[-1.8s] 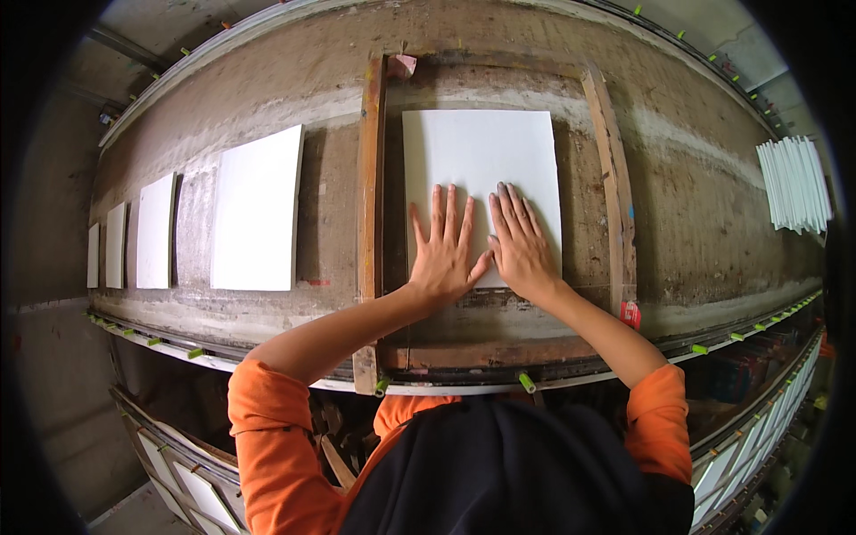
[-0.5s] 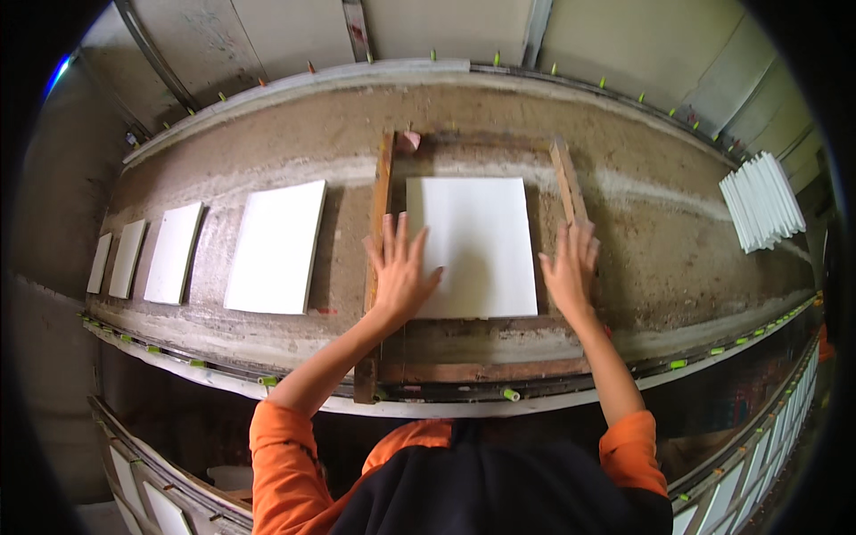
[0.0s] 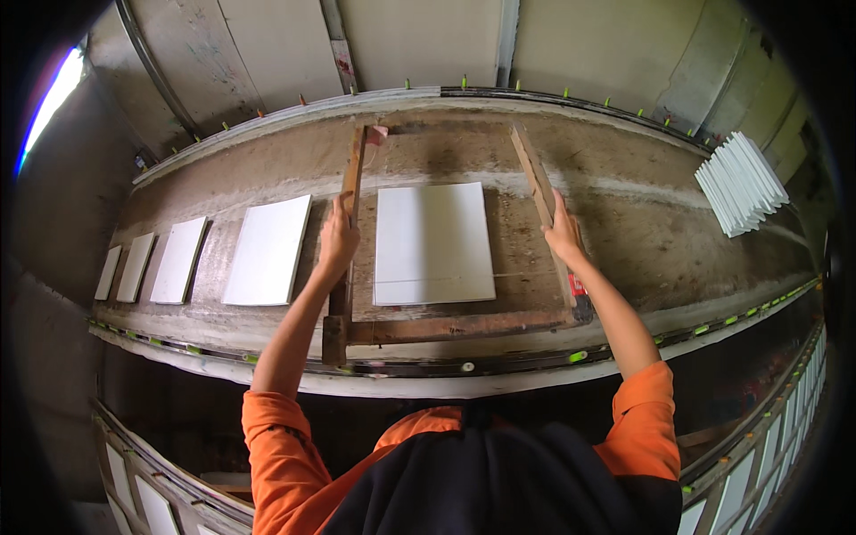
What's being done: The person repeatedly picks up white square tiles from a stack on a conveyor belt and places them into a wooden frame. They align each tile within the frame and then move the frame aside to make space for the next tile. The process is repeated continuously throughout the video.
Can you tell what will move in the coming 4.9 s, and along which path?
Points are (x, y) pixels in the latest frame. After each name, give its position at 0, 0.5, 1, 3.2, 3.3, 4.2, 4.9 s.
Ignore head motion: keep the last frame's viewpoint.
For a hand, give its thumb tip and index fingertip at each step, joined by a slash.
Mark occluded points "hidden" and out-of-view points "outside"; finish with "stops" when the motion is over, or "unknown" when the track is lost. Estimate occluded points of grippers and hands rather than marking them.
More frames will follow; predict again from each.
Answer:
wooden frame: (457, 227) (595, 239) (600, 256) (594, 248) stops
white square tile: hidden hidden hidden (768, 170) (770, 172) (743, 185) (589, 230)
left hand: (348, 224)/(348, 194) (507, 236)/(499, 200) (516, 246)/(515, 217) (771, 192)/(767, 178) (773, 192)/(769, 179) (718, 182)/(708, 159) (545, 240)/(545, 226)
right hand: (545, 227)/(558, 187) (644, 241)/(655, 212) (646, 252)/(654, 226) (773, 183)/(779, 183) (774, 183)/(780, 184) (751, 193)/(749, 178) (619, 226)/(618, 206)

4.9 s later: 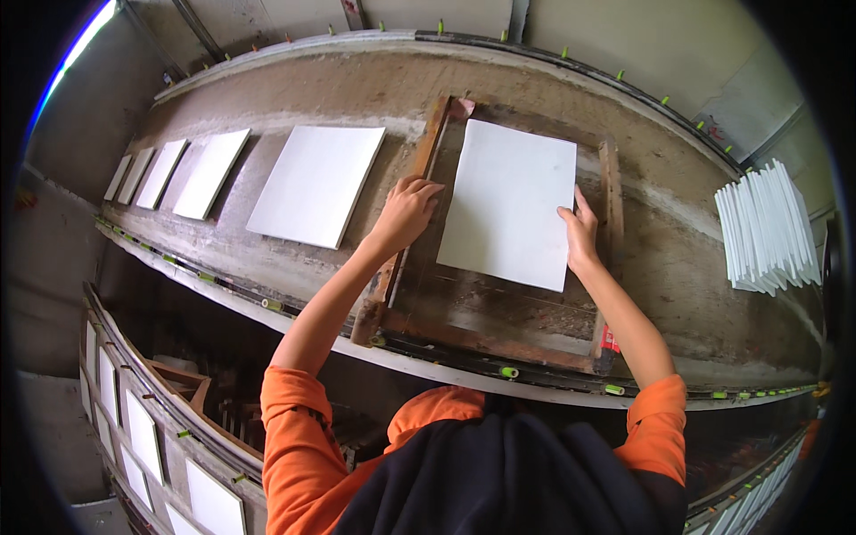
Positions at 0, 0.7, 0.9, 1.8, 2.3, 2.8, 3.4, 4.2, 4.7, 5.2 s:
wooden frame: (506, 234) (506, 234) (506, 234) (506, 234) (506, 234) (506, 234) (506, 234) (532, 211) (660, 252) (648, 268)
white square tile: (510, 203) (495, 220) stops
left hand: (433, 202)/(440, 185) (444, 220)/(443, 195) (444, 222)/(444, 199) (479, 253)/(456, 205) (490, 196)/(478, 160) (493, 180)/(457, 145) (504, 263)/(502, 212) (416, 172)/(408, 130) (587, 220)/(603, 186) (581, 250)/(592, 222)
right hand: (559, 210)/(572, 188) (544, 225)/(558, 204) (543, 225)/(557, 204) (524, 229)/(543, 205) (495, 202)/(496, 173) (518, 169)/(542, 154) (507, 245)/(517, 212) (618, 239)/(638, 205) (705, 282)/(720, 260) (695, 292)/(704, 273)

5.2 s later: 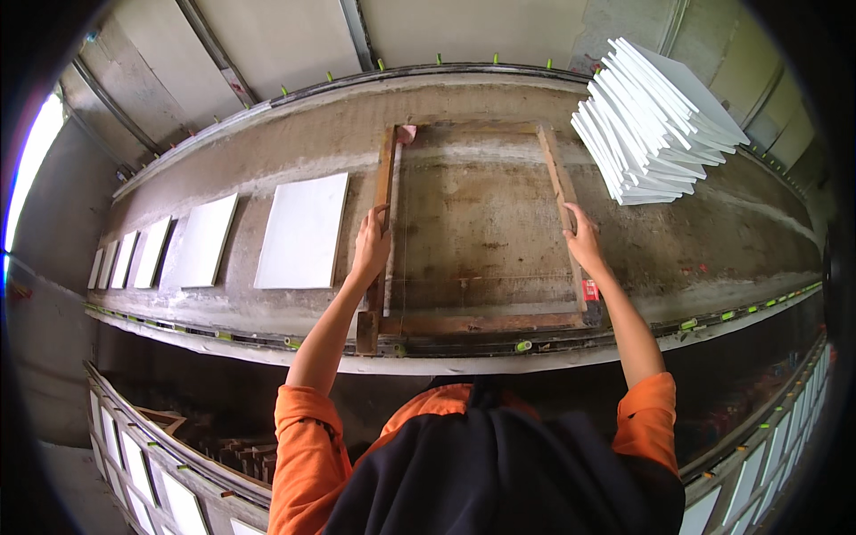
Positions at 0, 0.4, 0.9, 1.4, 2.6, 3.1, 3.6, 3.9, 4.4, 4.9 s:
wooden frame: (475, 225) (494, 228) (490, 235) stops
white square tile: hidden hidden (685, 85) (696, 94) (504, 189) (486, 220) stops
left hand: (385, 233)/(384, 205) (405, 239)/(408, 219) (534, 194)/(528, 160) (686, 115)/(660, 97) (419, 205)/(420, 185) (431, 229)/(423, 207) (434, 233)/(430, 209) (432, 235)/(432, 211) (460, 253)/(430, 211) (465, 250)/(448, 215)
right hand: (566, 230)/(566, 204) (584, 235)/(577, 217) (652, 200)/(656, 175) (735, 133)/(741, 132) (553, 166)/(559, 150) (536, 200)/(546, 185) (535, 203)/(544, 187) (534, 203)/(544, 186) (524, 208)/(540, 192) (483, 244)/(484, 214)

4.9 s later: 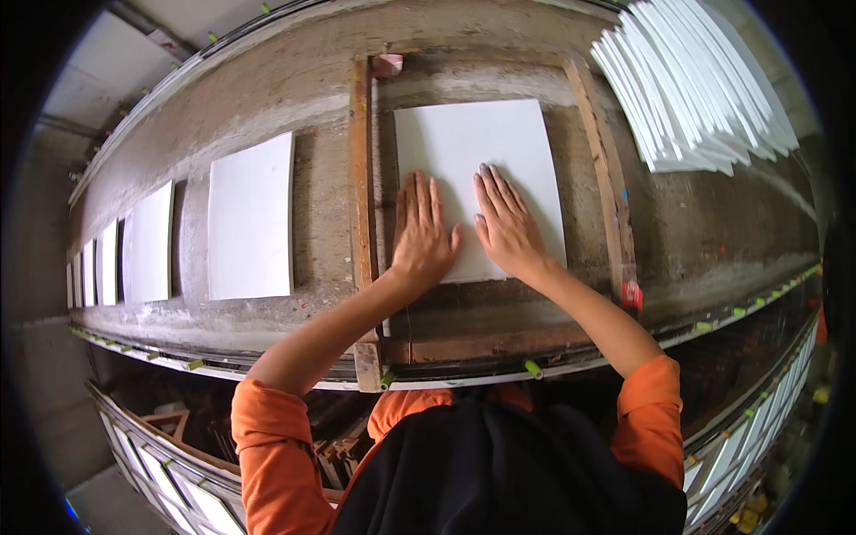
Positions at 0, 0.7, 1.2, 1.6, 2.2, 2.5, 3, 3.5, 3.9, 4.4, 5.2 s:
wooden frame: (484, 201) (484, 201) (484, 201) (484, 201) (484, 201) (490, 196) (536, 82) hidden (804, 243) (750, 197) (751, 201)
left hand: (456, 223)/(431, 179) (451, 110)/(416, 85) (438, 160)/(404, 122) (492, 257)/(477, 199) (438, 218)/(415, 161) (374, 198)/(359, 162) (306, 126)/(282, 89) unknown
right hand: (480, 216)/(481, 177) (471, 112)/(473, 86) (524, 146)/(539, 118) (508, 234)/(512, 191) (566, 208)/(592, 166) (608, 208)/(629, 168) (730, 143)/(768, 97) unknown

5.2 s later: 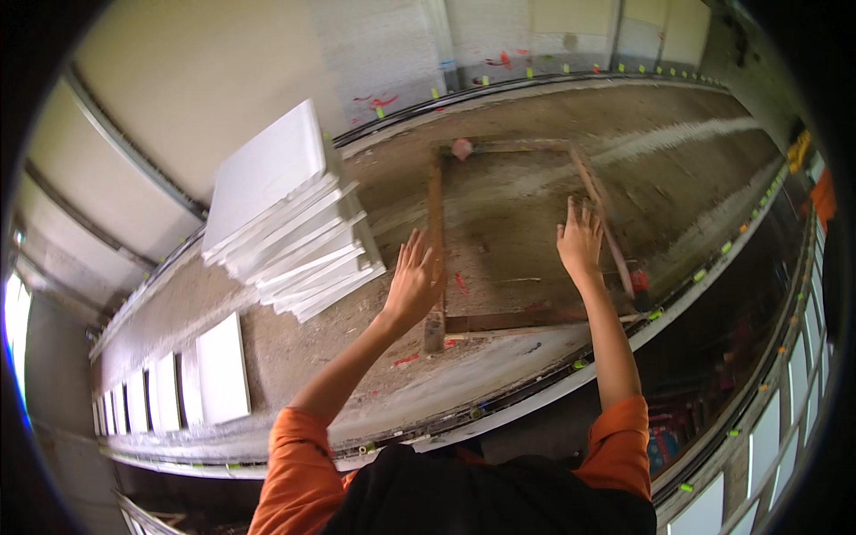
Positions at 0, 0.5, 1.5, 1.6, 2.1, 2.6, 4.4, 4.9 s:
stack of white tiles: (292, 217) (322, 206) (336, 195) (330, 197) (308, 199) (243, 213) (189, 259) (189, 259)
left hand: (438, 273)/(436, 250) (281, 299)/(293, 298) (273, 283)/(295, 290) (273, 281)/(289, 292) (280, 280)/(274, 283) (230, 295)/(229, 293) (383, 300)/(370, 267) (452, 256)/(420, 234)
right hand: (563, 225)/(573, 199) (393, 215)/(395, 217) (428, 225)/(425, 219) (413, 227)/(412, 223) (403, 227)/(404, 224) (332, 226)/(334, 225) (476, 290)/(471, 273) (610, 253)/(629, 228)

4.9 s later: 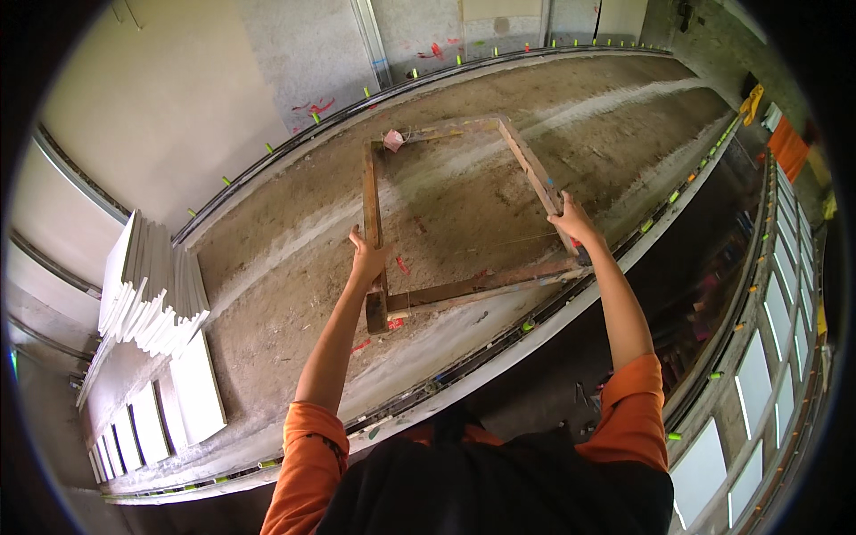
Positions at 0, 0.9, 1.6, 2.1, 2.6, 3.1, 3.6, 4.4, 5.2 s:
wooden frame: (461, 214) (325, 262) (288, 321) (298, 321) (287, 331) (298, 332) (297, 330) (284, 342) (284, 342)
left hand: (389, 246)/(357, 230) (268, 329)/(244, 313) (257, 374)/(233, 361) (264, 377)/(240, 360) (251, 384)/(227, 367) (263, 387)/(238, 369) (251, 365)/(234, 344) (188, 387)/(177, 376) (104, 321)/(105, 316)
right hand: (546, 218)/(564, 191) (430, 230)/(439, 193) (376, 289)/(383, 255) (395, 294)/(401, 263) (377, 307)/(384, 273) (395, 307)/(402, 271) (379, 297)/(379, 257) (278, 282)/(281, 248) (131, 275)/(132, 255)

